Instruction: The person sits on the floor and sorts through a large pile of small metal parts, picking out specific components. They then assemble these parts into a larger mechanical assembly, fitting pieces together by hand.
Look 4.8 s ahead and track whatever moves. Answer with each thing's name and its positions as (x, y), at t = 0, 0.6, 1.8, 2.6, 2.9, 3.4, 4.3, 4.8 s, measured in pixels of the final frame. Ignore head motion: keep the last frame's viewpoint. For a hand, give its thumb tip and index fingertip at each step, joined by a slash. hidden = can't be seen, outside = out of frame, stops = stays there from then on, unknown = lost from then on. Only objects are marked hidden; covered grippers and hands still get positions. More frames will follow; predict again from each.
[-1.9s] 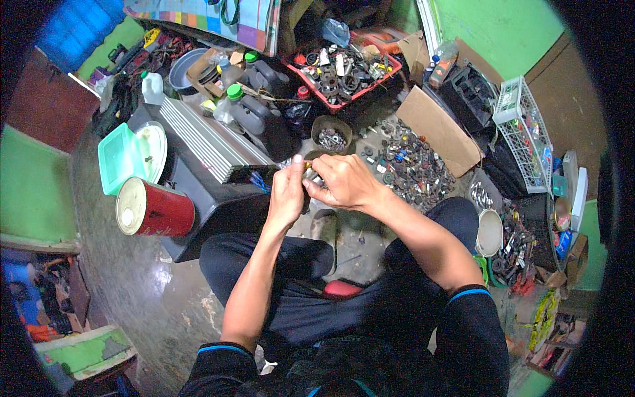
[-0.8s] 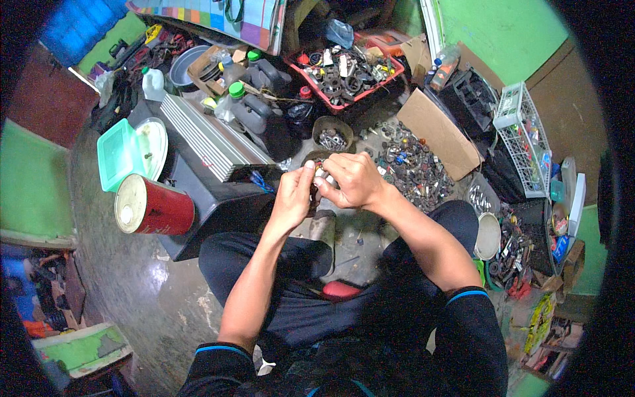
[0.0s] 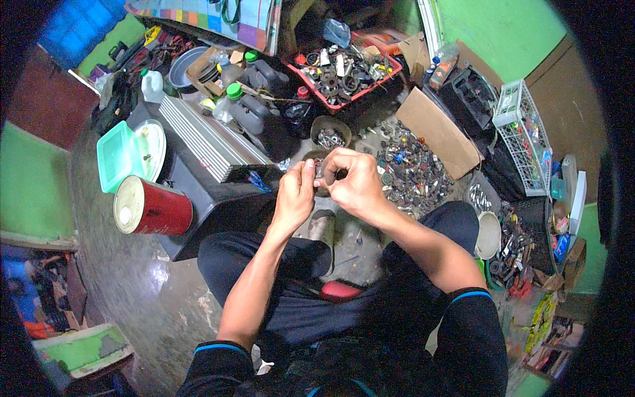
brass fitting with dark end: hidden (285, 176) (308, 159) (308, 164) (303, 160) (311, 164) (321, 158) (449, 178)
small silver metal piece: (319, 175) (326, 141) hidden hidden hidden hidden hidden hidden
left hand: (312, 160)/(316, 173) (271, 158)/(287, 173) (316, 173)/(302, 146) (318, 178)/(304, 150) (314, 172)/(292, 145) (319, 173)/(304, 157) (326, 167)/(314, 148) (445, 193)/(437, 157)
right hand: (320, 185)/(325, 175) (332, 142)/(332, 133) (324, 172)/(319, 146) (322, 164)/(321, 154) (317, 160)/(313, 150) (324, 163)/(316, 154) (352, 162)/(343, 138) (455, 191)/(461, 162)

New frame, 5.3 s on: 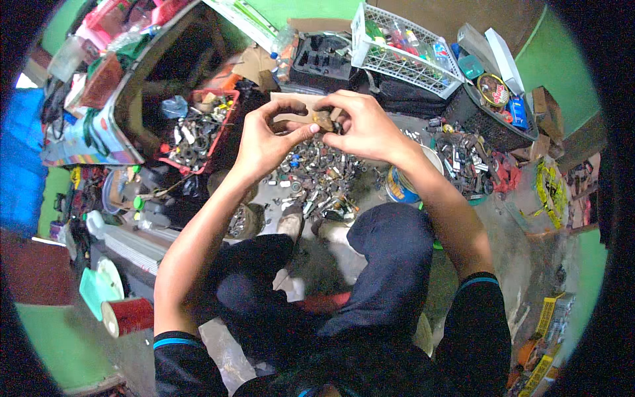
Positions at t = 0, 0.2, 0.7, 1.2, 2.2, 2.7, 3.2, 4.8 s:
brass fitting with dark end: (323, 121) (348, 132) (380, 181) (367, 167) (361, 168) stops
long silver bolt: hidden hidden hidden hidden (314, 199) hidden hidden (292, 167)
left hand: (317, 128)/(305, 108) (310, 142)/(306, 137) (321, 198)/(327, 186) (331, 190)/(333, 176) (306, 194)/(305, 178) (310, 206)/(315, 197) (314, 198)/(314, 193) (296, 168)/(294, 164)
right hand: (328, 133)/(318, 104) (347, 144)/(344, 129) (376, 183)/(379, 178) (365, 170)/(369, 165) (338, 200)/(338, 188) (345, 195)/(341, 189) (330, 198)/(329, 191) (345, 187)/(348, 185)

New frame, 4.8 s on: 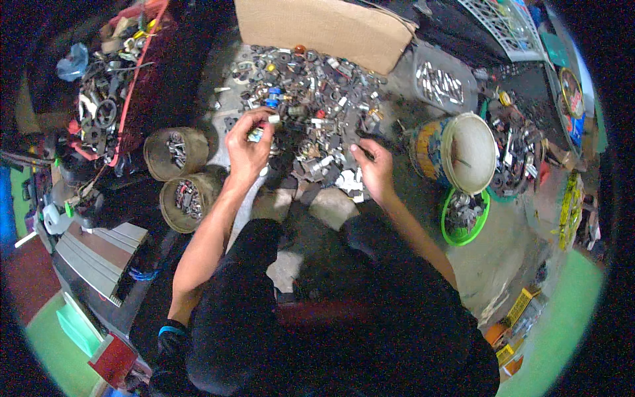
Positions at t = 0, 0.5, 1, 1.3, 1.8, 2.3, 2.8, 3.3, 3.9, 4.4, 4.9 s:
brass fitting with dark end: (376, 116) (376, 116) (376, 116) (376, 116) (376, 116) (376, 116) hidden hidden (365, 118) (351, 123) (336, 123)
long silver bolt: (266, 123) (396, 184) (461, 206) stops
metal lever with ring end: hidden (427, 200) (465, 229) hidden hidden hidden hidden hidden hidden hidden hidden
left hand: (273, 124)/(269, 119) (388, 196)/(412, 175) (456, 215)/(463, 206) (436, 213)/(444, 205) (287, 165)/(291, 158) (286, 160)/(287, 156) (292, 171)/(293, 166) (291, 172)/(292, 166) (287, 167)/(289, 162) (296, 163)/(297, 155) (296, 160)/(296, 152)
right hand: (352, 149)/(356, 144) (418, 213)/(423, 209) (463, 229)/(467, 228) (442, 226)/(447, 224) (393, 183)/(412, 168) (365, 135)/(381, 124) (384, 96)/(400, 96) (343, 116)/(346, 108) (370, 129)/(379, 119) (344, 133)/(347, 114) (338, 137)/(344, 114)

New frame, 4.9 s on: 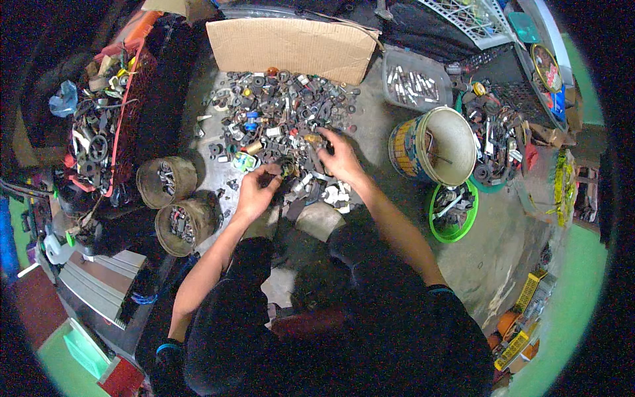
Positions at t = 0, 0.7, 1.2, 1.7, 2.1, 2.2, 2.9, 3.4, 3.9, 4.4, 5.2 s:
white spark plug: hidden hidden hidden hidden hidden hidden (342, 160) (405, 86) hidden hidden hidden
white spark plug: hidden hidden hidden hidden hidden hidden hidden (355, 107) (382, 82) hidden hidden
pile of small metal parts: (283, 127) (281, 125) (284, 125) (282, 126) (284, 127) (284, 127) (287, 122) (292, 138) (292, 138) (292, 138) (281, 134)
left hand: (278, 178)/(277, 171) (280, 182)/(277, 171) (277, 183)/(274, 171) (278, 181)/(275, 170) (271, 178)/(268, 170) (270, 177)/(267, 169) (291, 163)/(295, 154) (354, 114)/(348, 107) (387, 83)/(378, 80) (304, 93)/(296, 90) (236, 166)/(232, 154)
right hand: (316, 152)/(320, 129) (300, 170)/(303, 139) (336, 135)/(342, 123) (324, 134)/(316, 115) (320, 142)/(317, 130) (321, 141)/(320, 129) (343, 154)/(346, 146) (409, 83)/(414, 82) (419, 74)/(421, 71) (382, 104)/(384, 97) (303, 115)/(292, 105)

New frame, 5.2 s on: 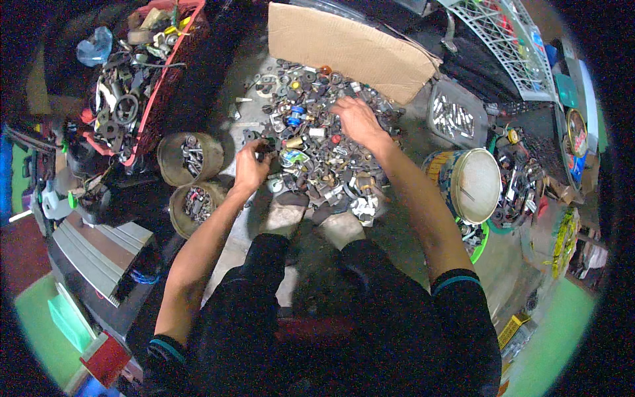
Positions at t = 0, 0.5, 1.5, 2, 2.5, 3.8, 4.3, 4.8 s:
white spark plug: hidden hidden hidden (380, 159) (375, 176) (486, 120) hidden hidden
pile of small metal parts: (319, 134) (321, 133) (319, 127) (320, 129) (327, 128) (347, 144) (347, 144) (323, 129)
left hand: (268, 157)/(266, 144) (265, 162)/(264, 145) (322, 190)/(335, 178) (336, 193)/(340, 188) (340, 181)/(341, 177) (439, 123)/(433, 118) (369, 108)/(367, 100) (298, 169)/(276, 136)
right hand: (347, 121)/(337, 108) (346, 118)/(346, 115) (375, 156)/(374, 130) (383, 167)/(382, 140) (373, 186)/(378, 173) (483, 120)/(486, 115) (487, 132)/(487, 128) (359, 180)/(364, 155)

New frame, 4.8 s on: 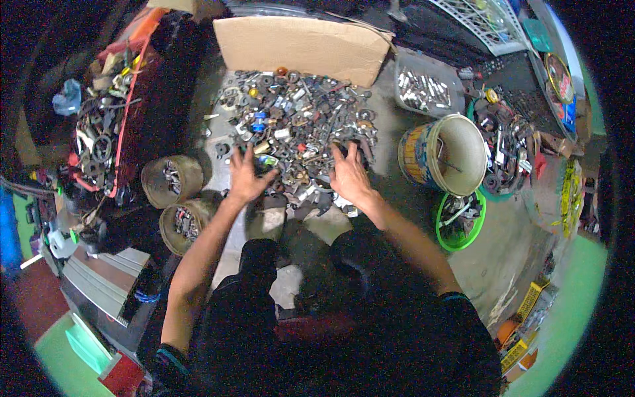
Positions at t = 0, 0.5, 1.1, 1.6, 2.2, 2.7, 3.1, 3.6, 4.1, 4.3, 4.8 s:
flat grey metal bar: hidden hidden (357, 140) (329, 143) (327, 144) (335, 139) (326, 142) hidden hidden hidden hidden
right hand: (336, 172)/(336, 147) (324, 168)/(316, 155) (352, 142)/(361, 130) (332, 150)/(339, 149) (326, 151)/(334, 155) (331, 147)/(339, 158) (328, 156)/(333, 150) (315, 150)/(322, 115) (337, 171)/(331, 142) (337, 150)/(334, 120) (311, 146)/(323, 124)

